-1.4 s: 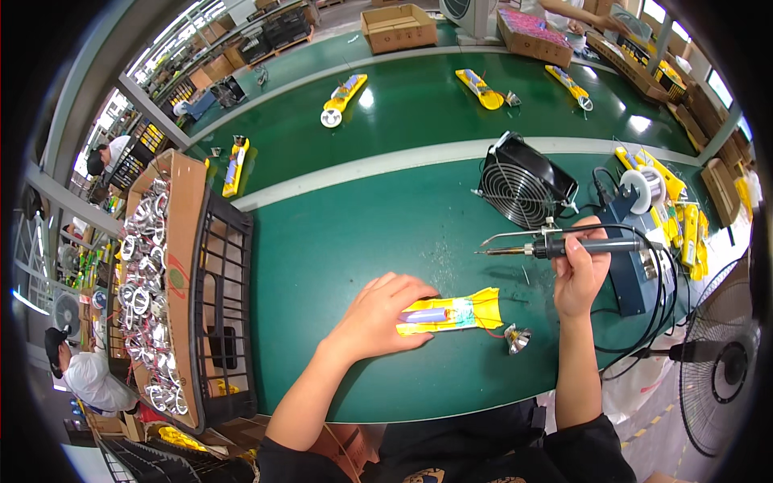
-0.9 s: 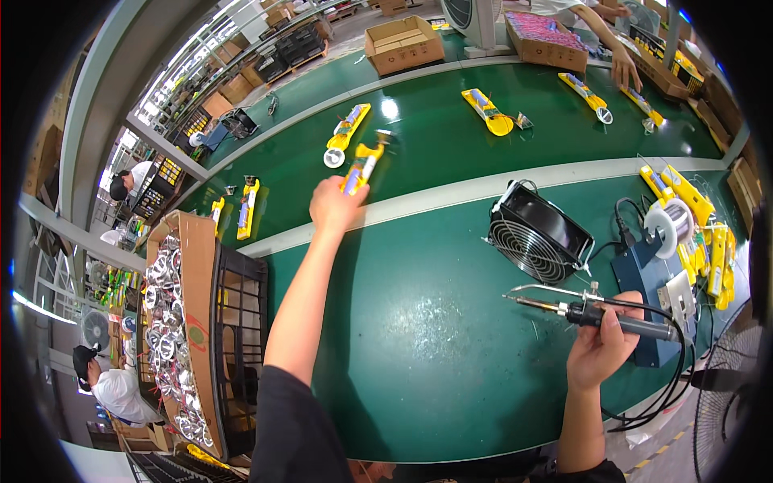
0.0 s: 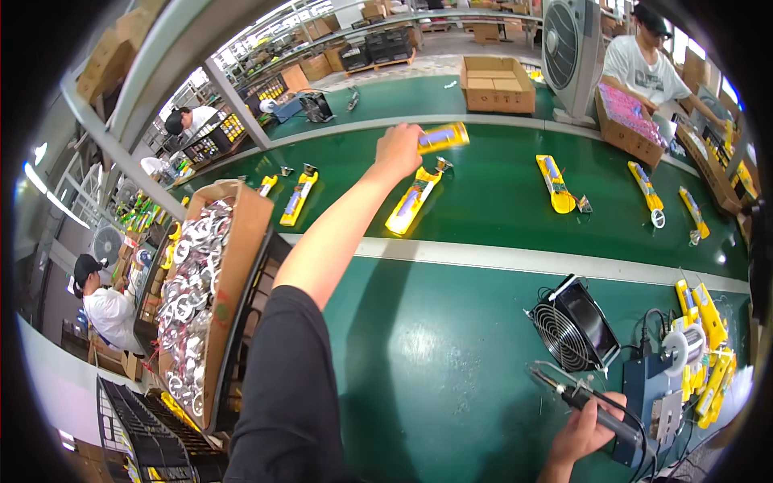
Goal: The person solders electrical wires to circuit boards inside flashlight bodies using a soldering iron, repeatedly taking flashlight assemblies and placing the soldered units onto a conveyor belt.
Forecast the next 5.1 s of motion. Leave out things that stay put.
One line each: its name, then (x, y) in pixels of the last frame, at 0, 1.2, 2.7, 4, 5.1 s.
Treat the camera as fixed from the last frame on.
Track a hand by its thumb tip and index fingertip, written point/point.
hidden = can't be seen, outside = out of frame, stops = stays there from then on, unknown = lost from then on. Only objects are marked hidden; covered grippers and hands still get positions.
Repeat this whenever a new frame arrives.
grey soldering iron: (587, 403) (613, 386) (594, 407) (539, 427) (537, 428)
yellow flashlight assembly: (437, 139) (460, 395) (455, 421) stops
left hand: (414, 154)/(418, 138) (466, 408)/(472, 355) (455, 423)/(460, 423) (453, 424)/(447, 422) (453, 422)/(451, 419)
right hand: (594, 401)/(590, 405) (623, 385)/(626, 381) (608, 408)/(611, 403) (542, 425)/(554, 417) (541, 427)/(553, 418)

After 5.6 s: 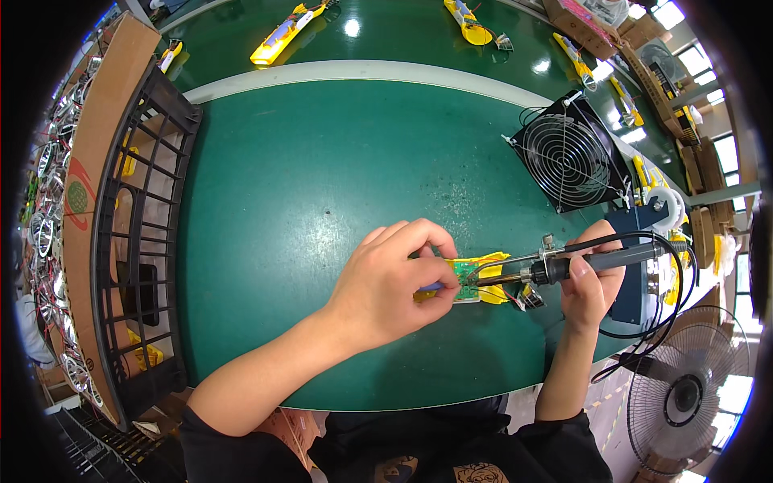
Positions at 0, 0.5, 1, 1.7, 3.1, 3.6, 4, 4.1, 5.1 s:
grey soldering iron: (564, 268) (564, 260) (581, 241) (576, 236) (580, 232) (570, 254) (555, 257) stops
left hand: (442, 289)/(443, 283) (444, 288)/(441, 284) (444, 285)/(443, 279) (445, 285)/(443, 278) (427, 251)/(427, 249) (436, 288)/(435, 285) (433, 289)/(432, 287) stops
right hand: (577, 260)/(579, 253) (584, 245)/(583, 243) (600, 228)/(596, 230) (594, 224)/(592, 222) (600, 224)/(599, 221) (585, 244)/(583, 240) (569, 249)/(567, 244) stops

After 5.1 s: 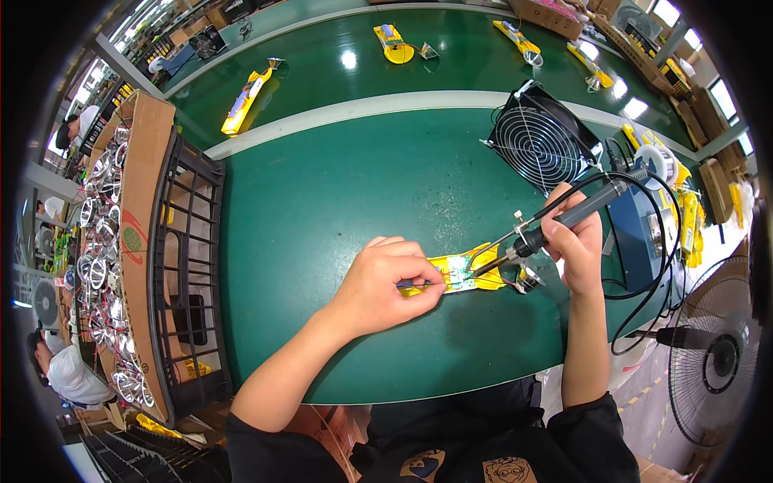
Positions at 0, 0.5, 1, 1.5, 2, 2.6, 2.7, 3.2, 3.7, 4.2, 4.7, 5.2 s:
grey soldering iron: (539, 238) (558, 224) (573, 208) (600, 215) (592, 220) (583, 213) (584, 206) (589, 202) (579, 193) (585, 202) (600, 211) (570, 228)
yellow flashlight assembly: (447, 273) (448, 275) (445, 273) (344, 96) (280, 84) stops
yellow flashlight assembly: (393, 42) (393, 42) (393, 42) (393, 42) (393, 42) (392, 31) (403, 47) (498, 324) (483, 279) (441, 302) (432, 295) (437, 289)
left hand: (433, 288)/(433, 284) (436, 289)/(436, 282) (435, 289)/(435, 264) (344, 123)/(328, 106) (348, 48)/(328, 44) (362, 69)/(359, 57) (357, 83)/(368, 65) (441, 259)/(472, 259) (422, 279)/(419, 198) (436, 298)/(454, 266) (452, 286)/(450, 280) (442, 300)/(442, 294)
right hand: (552, 224)/(552, 222) (573, 212)/(569, 208) (590, 191)/(590, 196) (616, 210)/(614, 207) (595, 209)/(596, 212) (579, 206)/(581, 208) (581, 200)/(579, 203) (586, 190)/(583, 191) (585, 181)/(585, 186) (596, 191)/(599, 194) (614, 199)/(609, 199) (588, 212)/(588, 209)

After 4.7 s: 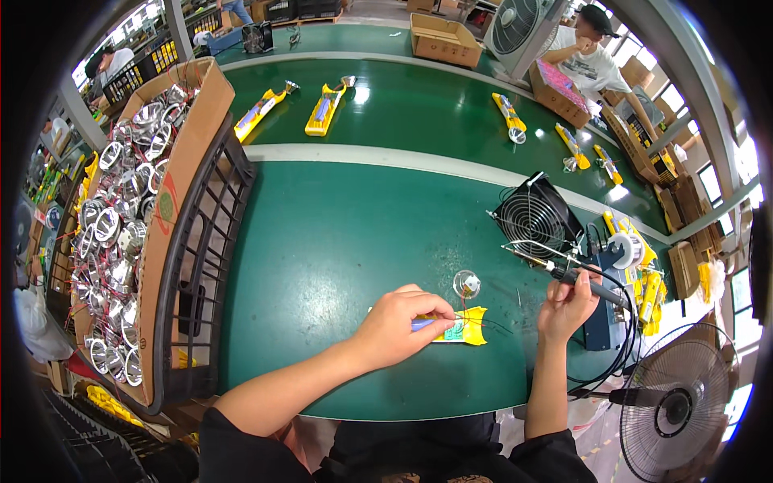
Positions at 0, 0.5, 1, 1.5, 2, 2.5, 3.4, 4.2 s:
grey soldering iron: (572, 279) (548, 289) (523, 301) (523, 301) (522, 301) (522, 301) (529, 289) (537, 283)
left hand: (447, 324)/(446, 319) (436, 334)/(438, 329) (435, 334)/(436, 329) unknown
right hand: (585, 271)/(582, 270) (564, 278)/(564, 276) (533, 292)/(543, 288) (532, 290)/(540, 287) (531, 291)/(535, 288) (533, 290)/(538, 288) (542, 278)/(544, 279) (554, 270)/(551, 270)

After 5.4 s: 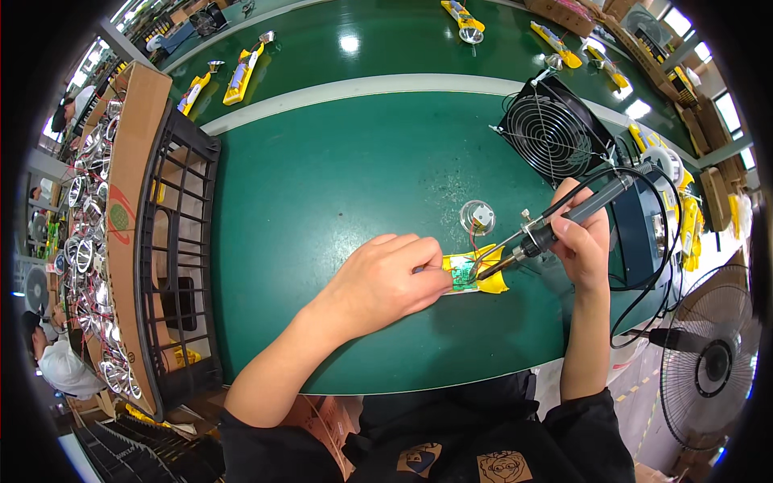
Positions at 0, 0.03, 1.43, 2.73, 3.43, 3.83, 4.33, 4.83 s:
grey soldering iron: (546, 237) (545, 237) (541, 238) (572, 202) (590, 193) (572, 199) (532, 201) (527, 186)
yellow flashlight assembly: (449, 273) (449, 273) (449, 274) (454, 275) (401, 179) (313, 51) (298, 55) (298, 55)
yellow flashlight assembly: (463, 16) (463, 16) (463, 16) (463, 16) (463, 16) (463, 16) outside (444, 7)
left hand: (434, 289)/(438, 283) (434, 289)/(438, 283) (434, 288)/(438, 282) (430, 287)/(431, 282) (369, 210)/(362, 177) (322, 70)/(299, 67) (438, 26)/(415, 25) (380, 49)/(365, 43)
right hand: (559, 221)/(558, 218) (559, 221)/(558, 218) (552, 224)/(553, 221) (590, 187)/(586, 186) (603, 184)/(601, 183) (574, 186)/(577, 190) (526, 196)/(527, 198) (522, 177)/(521, 177)

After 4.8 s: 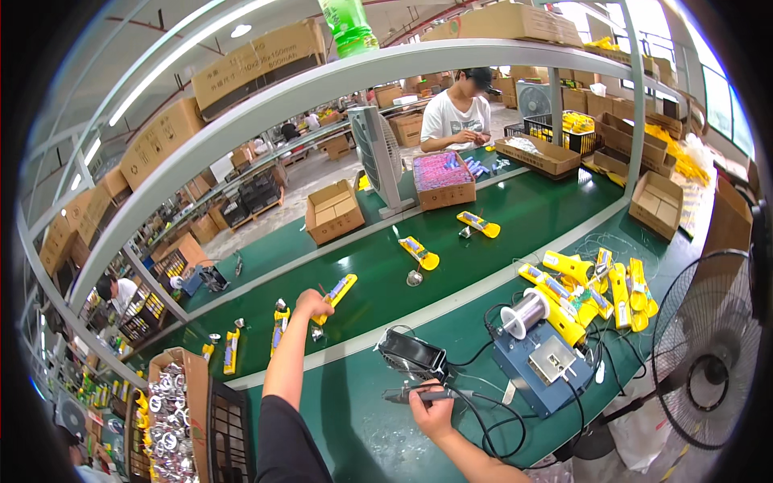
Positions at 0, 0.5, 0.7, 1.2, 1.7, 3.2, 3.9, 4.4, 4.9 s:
grey soldering iron: (418, 396) (432, 386) (434, 384) (432, 382) (436, 387) (442, 397) (441, 408) (434, 430) (428, 431)
yellow flashlight assembly: (335, 297) (365, 439) (376, 459) (372, 447) (367, 444) (385, 456) stops
left hand: (329, 314)/(319, 309) (351, 414)/(367, 411) (360, 436)/(381, 428) (384, 453)/(355, 417) (374, 450)/(374, 417) (372, 456)/(372, 451) (374, 460)/(372, 458) stops
right hand: (411, 393)/(413, 391) (424, 382)/(424, 387) (424, 381)/(425, 384) (426, 379)/(429, 382) (434, 383)/(441, 380) (448, 399)/(446, 390) (443, 404)/(444, 397) (432, 426)/(437, 416) (427, 429)/(432, 413)

